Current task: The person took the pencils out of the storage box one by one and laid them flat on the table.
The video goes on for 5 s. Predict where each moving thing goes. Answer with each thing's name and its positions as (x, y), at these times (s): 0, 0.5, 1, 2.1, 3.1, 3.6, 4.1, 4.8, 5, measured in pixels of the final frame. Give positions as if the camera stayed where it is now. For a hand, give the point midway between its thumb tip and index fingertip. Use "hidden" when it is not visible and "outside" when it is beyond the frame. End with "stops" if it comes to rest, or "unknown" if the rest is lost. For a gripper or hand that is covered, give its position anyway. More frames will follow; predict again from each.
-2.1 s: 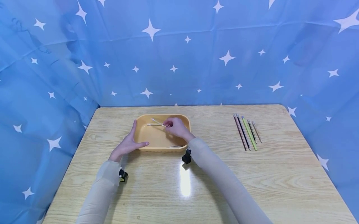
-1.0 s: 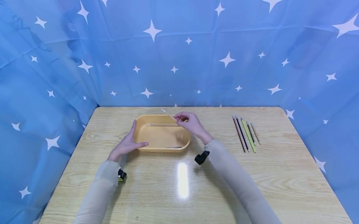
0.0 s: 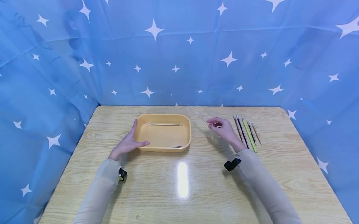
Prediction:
light wooden pencil: (208, 124) (223, 127) (233, 130) (235, 132) stops
right hand: (212, 124) (228, 127) (239, 129) (241, 130) (231, 127) (222, 127) (212, 125) (199, 120) (196, 119)

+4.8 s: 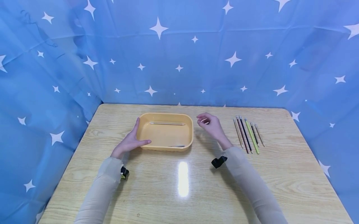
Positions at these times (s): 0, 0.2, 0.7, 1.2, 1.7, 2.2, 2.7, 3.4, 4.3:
right hand: (202, 119) (198, 119) (188, 120) (178, 124) (173, 124) (170, 124) (169, 126) (172, 130) (171, 130)

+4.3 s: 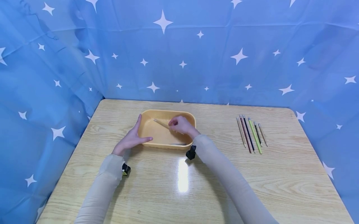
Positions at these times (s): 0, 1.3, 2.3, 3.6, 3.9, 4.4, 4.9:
long wooden pencil: (170, 128) (169, 123) (194, 116) (233, 131) (235, 134) stops
right hand: (173, 127) (174, 122) (202, 116) (238, 129) (242, 131) (243, 133) (243, 135)

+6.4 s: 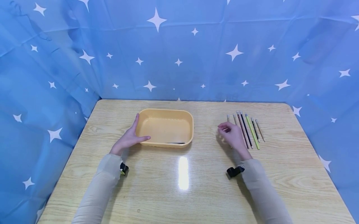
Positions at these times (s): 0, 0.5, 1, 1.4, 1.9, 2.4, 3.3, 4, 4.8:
short black pencil: (176, 143) (176, 143) (176, 143) (176, 143) hidden hidden (165, 136) (164, 131) (185, 117)
right hand: (223, 128) (209, 122) (192, 124) (179, 128) (169, 142) (167, 142) (168, 138) (169, 131) (191, 118)

